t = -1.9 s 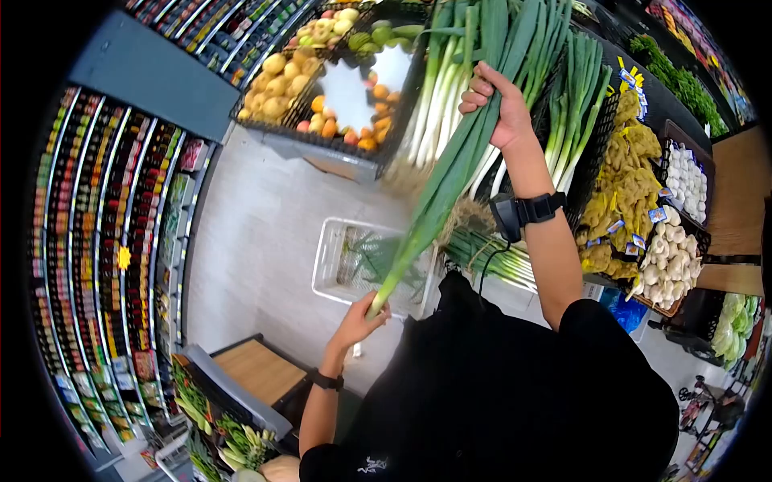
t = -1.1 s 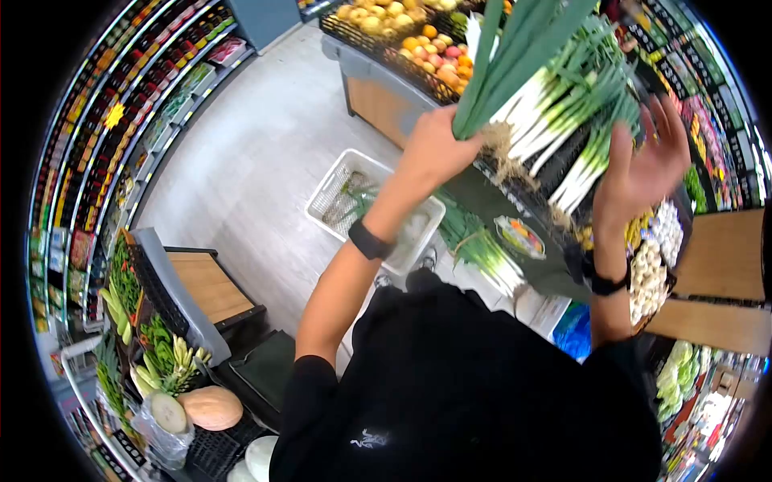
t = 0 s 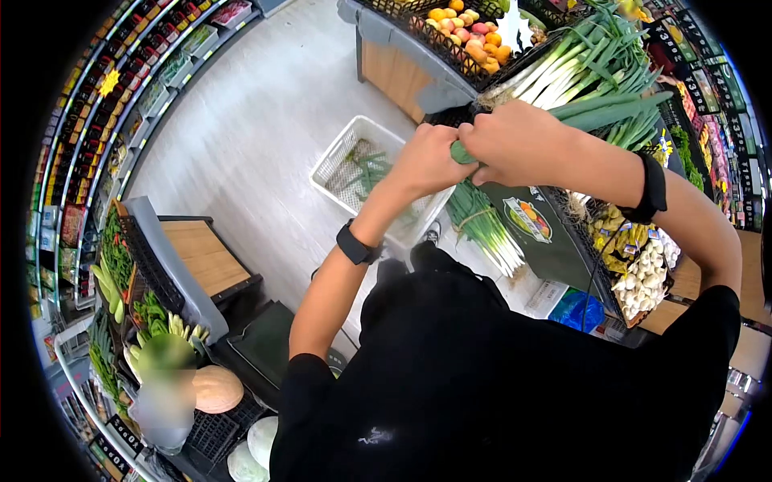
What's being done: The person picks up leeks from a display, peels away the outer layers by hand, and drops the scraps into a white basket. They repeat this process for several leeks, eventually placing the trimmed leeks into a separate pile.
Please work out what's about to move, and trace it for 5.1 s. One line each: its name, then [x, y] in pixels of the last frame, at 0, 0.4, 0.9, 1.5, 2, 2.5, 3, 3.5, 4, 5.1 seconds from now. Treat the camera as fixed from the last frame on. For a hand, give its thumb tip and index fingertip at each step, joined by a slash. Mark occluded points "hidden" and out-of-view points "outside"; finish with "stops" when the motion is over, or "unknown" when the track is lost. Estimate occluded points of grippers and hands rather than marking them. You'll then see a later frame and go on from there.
leek with long green leaves: [416, 171] [361, 161] [348, 166] [611, 150] [640, 147] [631, 152] [624, 160] stops
leek with a withered leaf: hidden hidden hidden hidden [606, 99] [606, 99] [605, 104] [577, 110] [556, 117] [461, 119]
torn green leek tops: hidden [476, 168] [383, 167] [557, 153] hidden hidden hidden hidden hidden hidden
left hand: [478, 164]/[463, 147] [435, 142]/[422, 139] [344, 84]/[338, 101] [580, 6]/[571, 15] [570, 115]/[568, 112] [578, 123]/[576, 109] [582, 128]/[575, 128] [544, 150]/[537, 147] [488, 184]/[485, 177] [443, 112]/[482, 142]
right hand: [478, 165]/[487, 141] [449, 148]/[487, 156] [384, 160]/[392, 121] [609, 152]/[607, 147] [645, 145]/[642, 147] [631, 151]/[641, 153] [615, 99]/[606, 98] [594, 85]/[587, 85] [586, 80]/[577, 78] outside

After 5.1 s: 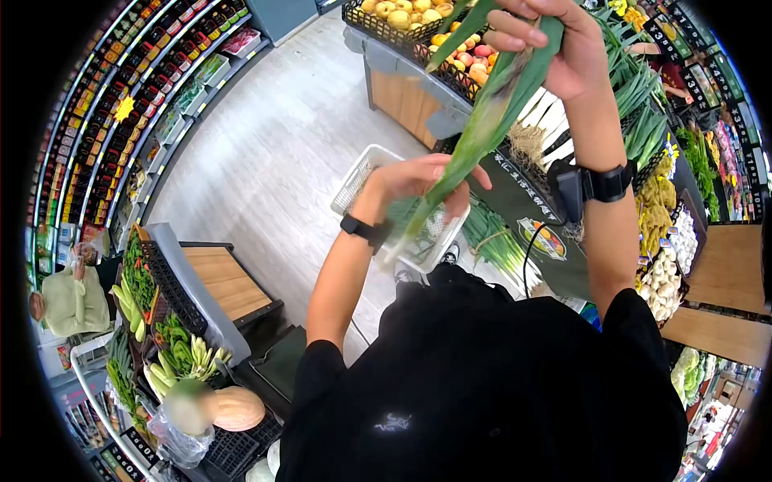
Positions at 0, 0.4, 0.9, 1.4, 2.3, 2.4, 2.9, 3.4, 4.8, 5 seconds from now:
leek with a withered leaf: [461, 163] [433, 160] [407, 177] [381, 185] [367, 188] [362, 192] [342, 196] [374, 182] [542, 125] [549, 121]
left hand: [445, 157]/[484, 179] [459, 170]/[449, 164] [431, 173]/[420, 173] [408, 198]/[415, 174] [394, 184]/[396, 176] [393, 189]/[388, 182] [363, 188]/[365, 187] [394, 155]/[395, 153] [537, 148]/[531, 143] [540, 143]/[533, 137]
right hand: [539, 1]/outside [496, 95]/[489, 85] [508, 108]/[500, 113] [471, 112]/[456, 117] [404, 170]/[406, 168] [399, 176]/[402, 174] [422, 125]/[412, 134] [418, 210]/[410, 159] [582, 66]/[552, 39] [583, 58]/[563, 32]

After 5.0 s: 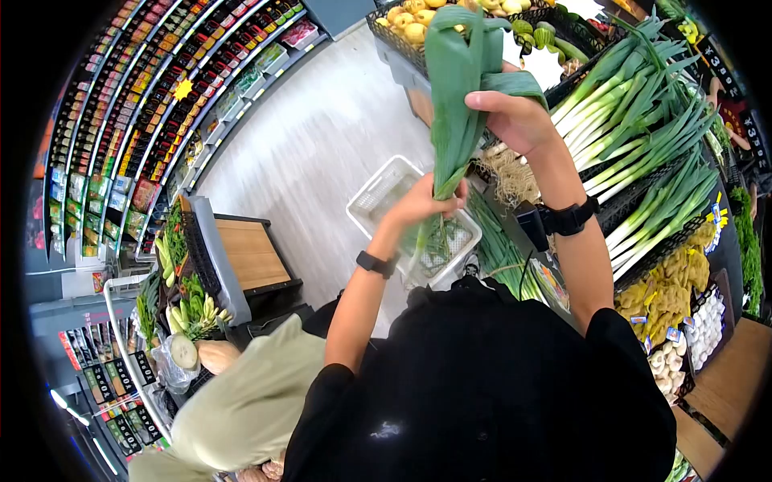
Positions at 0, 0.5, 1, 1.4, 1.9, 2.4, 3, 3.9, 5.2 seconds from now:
leek with a withered leaf: [446, 183] [396, 160] [430, 188] [409, 192] [463, 185] [465, 219] [463, 245] [324, 287] [228, 244]
torn green leek tops: hidden hidden hidden hidden hidden hidden hidden [405, 239] [277, 238]
left hand: [464, 202]/[463, 192] [437, 169]/[438, 162] [439, 202]/[437, 195] [439, 198]/[434, 149] [463, 207]/[466, 191] [469, 237]/[471, 211] [463, 263]/[465, 252] [345, 292]/[335, 295] [212, 207]/[266, 227]
right hand: [477, 91]/[459, 55] [318, 113]/[308, 61] outside outside [583, 51]/[587, 40] [465, 231]/[454, 190] [506, 245]/[503, 231] [375, 279]/[374, 270] [368, 278]/[368, 243]

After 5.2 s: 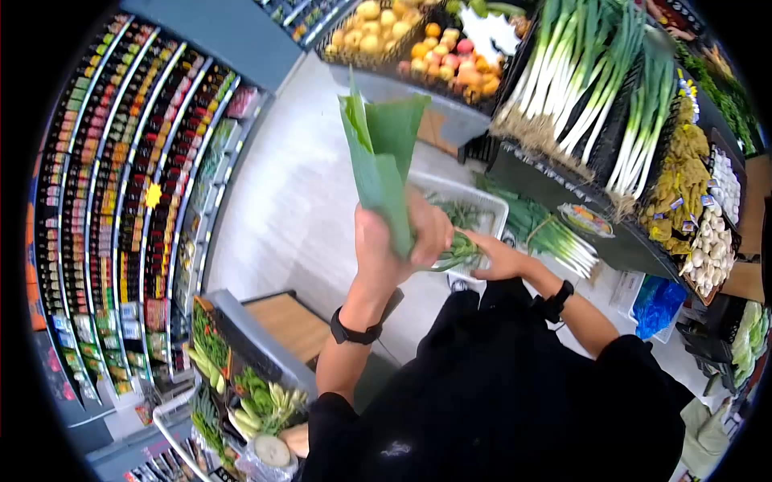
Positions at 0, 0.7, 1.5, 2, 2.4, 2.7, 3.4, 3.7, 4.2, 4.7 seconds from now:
leek with a withered leaf: [404, 241] [658, 147] [725, 139] [648, 113] [652, 129] stops
thick leek with broad leaves: hidden hidden hidden [667, 64] [667, 64] [665, 70] [688, 47] [686, 43] [707, 91] [541, 267]
left hand: [341, 213]/[418, 217] [737, 159]/[724, 150] unknown
right hand: [469, 270]/[455, 235] [675, 164]/[672, 158] [734, 131]/[733, 125] [660, 105]/[668, 105] [657, 129]/[669, 119] [654, 131]/[667, 122] [619, 57]/[607, 54] [620, 38]/[606, 32] [653, 42]/[650, 39] [605, 84]/[584, 124]

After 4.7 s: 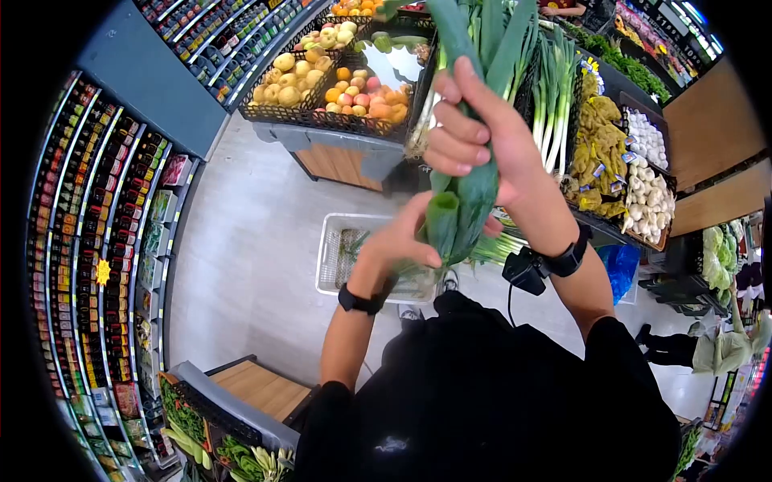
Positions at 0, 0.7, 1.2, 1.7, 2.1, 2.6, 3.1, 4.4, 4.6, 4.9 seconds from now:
thick leek with broad leaves: [456, 229] [384, 219] [353, 262] [327, 354] [292, 351] [352, 274] [582, 88] [560, 112] stops
slender leek: hidden hidden hidden hidden hidden hidden [525, 57] [501, 86] [496, 114] [469, 165]
torn green leek tops: hidden hidden hidden [403, 321] [335, 262] [385, 206] hidden hidden hidden hidden
left hand: [443, 267]/[480, 202] [429, 188]/[418, 176] [390, 221]/[382, 211] [386, 398]/[375, 394] [354, 400]/[320, 396] [275, 277]/[260, 267] [468, 49]/[469, 51] [484, 128]/[479, 130] [465, 173]/[459, 174] [431, 248]/[426, 249]
right hand: [459, 61]/[447, 93] [419, 125]/[421, 111] [417, 195]/[400, 180] [425, 398]/[428, 362] [383, 265]/[369, 236] [390, 309]/[376, 274] [582, 92]/[579, 92] [516, 57]/[500, 54] [519, 58]/[511, 59] [504, 60]/[503, 76]

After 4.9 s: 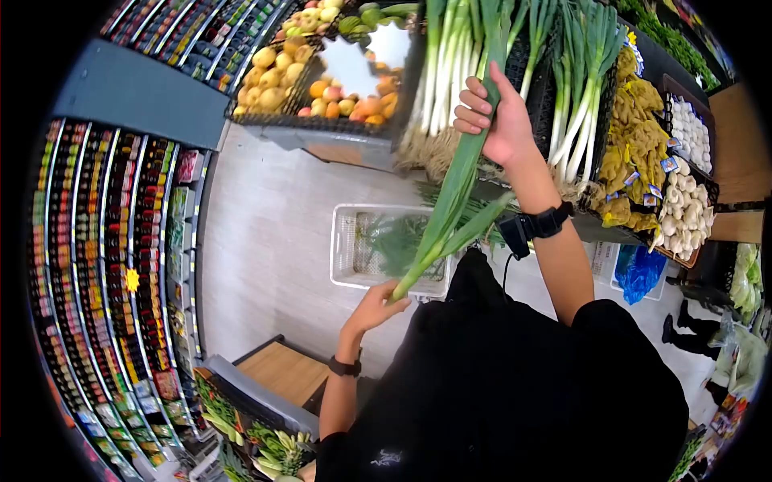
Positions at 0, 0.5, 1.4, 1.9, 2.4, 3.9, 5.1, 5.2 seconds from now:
slender leek: [444, 217] [331, 356] [268, 353] [310, 292] [619, 57] [583, 83] stops
pair of thin leeks: hidden hidden hidden hidden hidden [516, 57] [427, 168] [405, 193]
left hand: [408, 298]/[404, 295] [342, 366]/[360, 328] [243, 352]/[267, 355] [59, 224]/[75, 204] [508, 72]/[508, 68] [512, 83]/[499, 71] [405, 255]/[405, 240] [387, 280]/[385, 252]
right hand: [490, 62]/[487, 91] [297, 227]/[325, 286] [373, 267]/[347, 224] [354, 327]/[352, 311] [619, 70]/[619, 68] [513, 74]/[525, 81] [473, 19]/[466, 12] [476, 29]/[453, 30]

